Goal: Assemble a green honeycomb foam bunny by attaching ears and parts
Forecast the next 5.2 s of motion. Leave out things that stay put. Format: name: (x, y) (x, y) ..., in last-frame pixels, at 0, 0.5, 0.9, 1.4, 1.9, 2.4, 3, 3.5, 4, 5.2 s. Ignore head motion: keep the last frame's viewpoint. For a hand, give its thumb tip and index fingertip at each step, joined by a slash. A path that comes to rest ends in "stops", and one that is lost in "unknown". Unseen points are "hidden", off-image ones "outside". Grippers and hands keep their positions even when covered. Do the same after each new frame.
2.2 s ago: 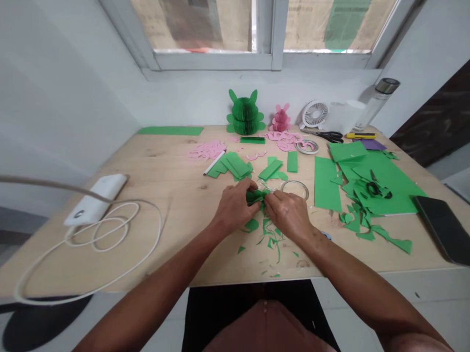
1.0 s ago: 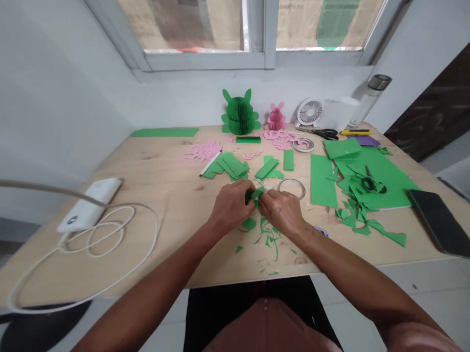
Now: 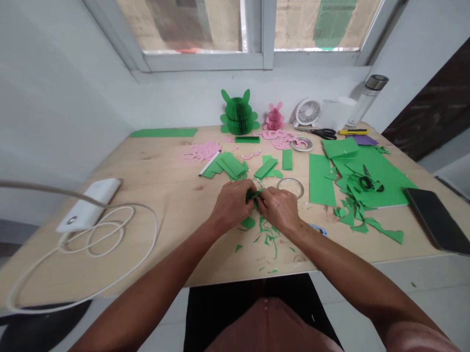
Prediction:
left hand: (250, 200)/(255, 196) (249, 201)/(256, 188) (250, 201)/(255, 185) (247, 205)/(246, 183) (242, 194)/(239, 180) (243, 203)/(246, 194) (241, 212)/(245, 205) (247, 192)/(241, 176) (246, 188)/(244, 172) (254, 198)/(248, 173)
right hand: (260, 198)/(263, 200) (260, 198)/(260, 198) (261, 199)/(260, 200) (265, 193)/(262, 188) (257, 200)/(255, 200) (258, 195)/(257, 192) (260, 197)/(259, 194) (259, 196)/(257, 194) (262, 192)/(258, 187) (260, 196)/(258, 181)

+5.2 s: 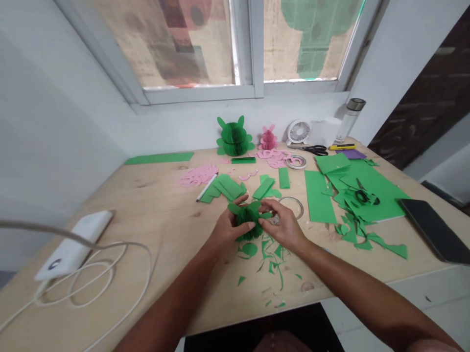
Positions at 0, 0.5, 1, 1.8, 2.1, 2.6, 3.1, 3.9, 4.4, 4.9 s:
green honeycomb bunny: (248, 219) (250, 218) (252, 214) (249, 214) (250, 213) (246, 211) (246, 211) (246, 212) (249, 207) (245, 203)
left hand: (255, 223)/(247, 196) (257, 226)/(247, 195) (252, 222)/(240, 191) (259, 236)/(239, 191) (259, 233)/(241, 192) (256, 226)/(240, 192) unknown
right hand: (261, 220)/(258, 204) (264, 219)/(259, 203) (267, 213)/(266, 199) (266, 213)/(266, 199) (266, 213)/(266, 198) (271, 208)/(269, 193) (278, 201)/(274, 192) stops

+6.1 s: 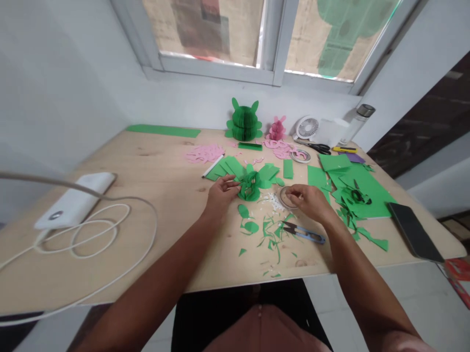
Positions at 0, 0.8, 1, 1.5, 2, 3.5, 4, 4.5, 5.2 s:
thin white tape roll: (291, 198) (291, 198) (294, 197) (304, 194) (301, 190) (306, 188) (311, 194) (303, 198) (300, 196)
left hand: (242, 188)/(236, 179) (236, 183)/(233, 174) (243, 187)/(241, 176) (285, 193)/(287, 188) (287, 198)/(282, 203) (289, 199)/(288, 209) (292, 202)/(289, 211) (291, 206)/(290, 207) (290, 205)/(292, 206)
right hand: (290, 197)/(285, 198) (301, 192)/(302, 191) (301, 191)/(301, 193) (306, 187)/(300, 185) (302, 189)/(298, 186) (301, 189)/(294, 189) (304, 191)/(298, 178) (299, 192)/(290, 189) (298, 192)/(289, 188)

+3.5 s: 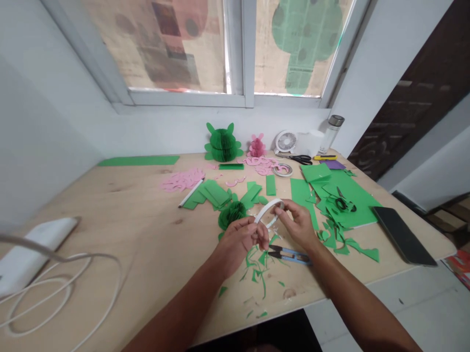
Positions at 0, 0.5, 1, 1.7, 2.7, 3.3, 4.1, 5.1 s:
thin white tape roll: (268, 218) (275, 223) (272, 226) (270, 224) (264, 223) (266, 227) (265, 233) (265, 245)
left hand: (260, 227)/(262, 237) (266, 228)/(265, 238) (266, 232)/(267, 232) (265, 231)/(268, 232) (261, 222)/(262, 228) (269, 232)/(274, 224) (259, 228)/(265, 215) (265, 231)/(268, 236)
right hand: (277, 209)/(272, 210) (281, 211)/(273, 198) (278, 212)/(269, 209) (277, 212)/(268, 208) (273, 225)/(267, 214) (268, 226)/(264, 219) (276, 216)/(275, 218) (268, 224)/(267, 229)

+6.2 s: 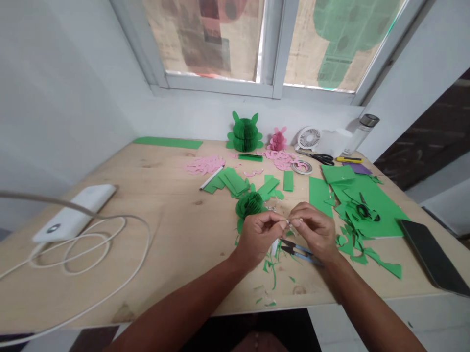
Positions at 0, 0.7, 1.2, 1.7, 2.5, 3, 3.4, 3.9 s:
thin white tape roll: (276, 242) (277, 250) (278, 253) (280, 256) (284, 309) (295, 243) (291, 220) (293, 219)
left hand: (288, 224)/(288, 230) (293, 230)/(294, 236) (292, 236)/(296, 243) (277, 225)/(284, 217) (254, 266)/(267, 239) (235, 228)/(235, 228) (246, 204)/(240, 194) (246, 202)/(241, 198)
right hand: (292, 222)/(288, 223) (297, 229)/(294, 228) (299, 239)/(294, 237) (325, 230)/(313, 221) (314, 283)/(296, 292) (317, 227)/(303, 232) (303, 204)/(295, 213) (304, 206)/(300, 208)

